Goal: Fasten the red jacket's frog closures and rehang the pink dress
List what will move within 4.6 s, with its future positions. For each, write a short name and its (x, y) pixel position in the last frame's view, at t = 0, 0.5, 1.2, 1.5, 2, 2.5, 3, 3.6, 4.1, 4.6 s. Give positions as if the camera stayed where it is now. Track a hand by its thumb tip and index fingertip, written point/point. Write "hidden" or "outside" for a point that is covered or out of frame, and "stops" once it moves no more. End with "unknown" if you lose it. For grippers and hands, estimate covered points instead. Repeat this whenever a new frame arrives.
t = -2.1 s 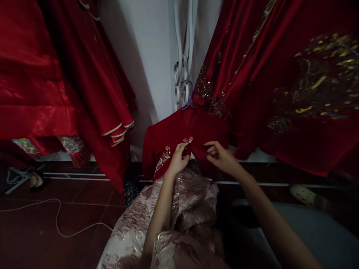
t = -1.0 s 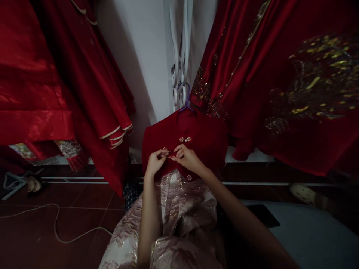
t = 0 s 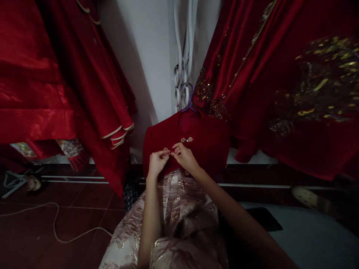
left hand: (169, 156)/(170, 152) (167, 158)/(168, 154) (167, 172)/(159, 157) (166, 166)/(160, 155) (169, 161)/(166, 161) (178, 178)/(177, 169) (177, 178)/(178, 172) (178, 175)/(180, 170) stops
right hand: (173, 154)/(174, 150) (179, 154)/(177, 153) (186, 173)/(186, 172) (186, 175)/(186, 171) (183, 176)/(182, 170) (188, 172)/(191, 166) (181, 173)/(179, 169) stops

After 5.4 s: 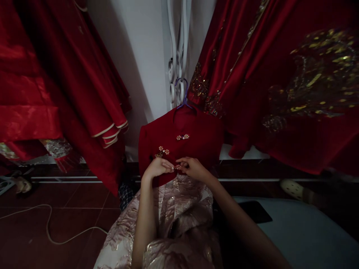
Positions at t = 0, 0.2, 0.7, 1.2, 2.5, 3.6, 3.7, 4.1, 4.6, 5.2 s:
left hand: (173, 173)/(175, 169) (173, 172)/(176, 168) (175, 172)/(177, 169) (170, 171)/(175, 168) (176, 170)/(173, 169) (165, 151)/(165, 152) (165, 151)/(165, 152) (170, 146)/(169, 150) (185, 138)/(183, 136) (178, 132)/(180, 127)
right hand: (181, 168)/(175, 162) (181, 169)/(176, 163) (178, 169)/(174, 161) (177, 167)/(172, 161) (177, 170)/(176, 167) (182, 175)/(180, 172) (183, 176)/(180, 172) (188, 181)/(185, 176) (189, 181)/(186, 176) (190, 124)/(187, 123)

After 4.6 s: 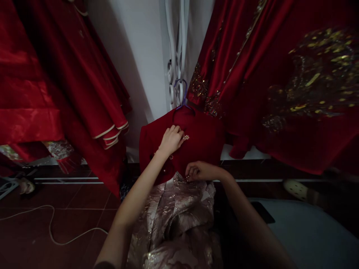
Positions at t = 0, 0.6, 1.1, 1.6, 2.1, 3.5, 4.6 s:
red jacket with frog closures: (182, 146) (181, 149) (182, 126) (146, 156) (150, 164) stops
pink brocade dress: (172, 215) (172, 215) (172, 215) (172, 208) (172, 209) (171, 209) (172, 206)
left hand: (185, 139)/(183, 137) (178, 133)/(180, 128) (147, 130)/(146, 120) (146, 146)/(145, 147) (156, 128)/(157, 124) (183, 155)/(182, 156) (139, 137)/(142, 141)
right hand: (189, 182)/(187, 177) (189, 125)/(187, 124) (204, 123)/(207, 125) (212, 116)/(216, 130) (219, 123)/(218, 124) (239, 134)/(239, 134) (216, 116)/(214, 117)

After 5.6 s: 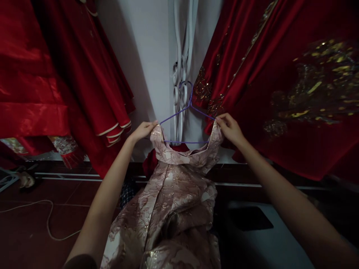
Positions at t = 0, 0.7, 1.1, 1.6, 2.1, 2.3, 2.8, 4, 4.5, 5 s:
red jacket with frog closures: (150, 162) (139, 154) (156, 151) (153, 152) (150, 147) (153, 144) (174, 136) (195, 136) (192, 136) (184, 133)
left hand: (156, 123)/(155, 131) (147, 131)/(144, 135) (173, 113)/(171, 117) (168, 117)/(165, 118) (160, 115)/(159, 119) (161, 119)/(159, 122) (166, 125)/(166, 125) (167, 128)/(167, 125) (171, 132)/(171, 127) (166, 129)/(164, 126)
right hand: (216, 120)/(216, 122) (213, 121)/(215, 123) (212, 124)/(217, 127) (188, 136)/(191, 135) (184, 143)/(184, 143) (182, 138)/(185, 142) (204, 120)/(205, 120) unknown

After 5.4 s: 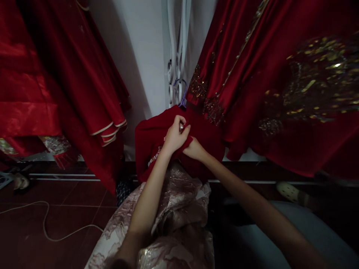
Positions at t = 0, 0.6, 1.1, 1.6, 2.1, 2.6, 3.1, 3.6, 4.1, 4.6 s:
left hand: (181, 125)/(181, 123) (177, 144)/(174, 140) (179, 148)/(180, 144) (179, 147)/(181, 145) (178, 146)/(182, 143) (167, 153)/(173, 151) (172, 159)/(178, 155) (155, 154)/(159, 149) (158, 156)/(164, 149) (162, 153)/(162, 148)
right hand: (180, 146)/(179, 142) (184, 145)/(185, 141) (184, 144)/(182, 141) (182, 146)/(181, 140) (182, 148)/(184, 136) (195, 159)/(198, 152) (186, 166)/(188, 153) (166, 156)/(167, 154) (167, 153)/(165, 150) (166, 152)/(164, 149)

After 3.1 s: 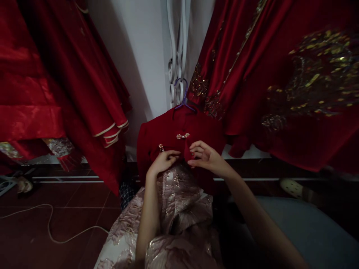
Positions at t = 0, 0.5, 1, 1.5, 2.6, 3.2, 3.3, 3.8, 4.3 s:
left hand: (175, 157)/(181, 153) (158, 153)/(162, 148) (161, 155)/(166, 148) (165, 151)/(165, 147) (161, 162)/(158, 160) (171, 175)/(171, 167) (170, 174)/(171, 166) (172, 174)/(172, 169) (172, 171)/(173, 168)
right hand: (190, 164)/(191, 150) (170, 154)/(170, 153) (170, 152)/(168, 148) (169, 151)/(166, 148) (182, 168)/(180, 163) (184, 168)/(184, 164) (182, 169)/(181, 165) (177, 169)/(176, 165) (176, 168)/(174, 166)

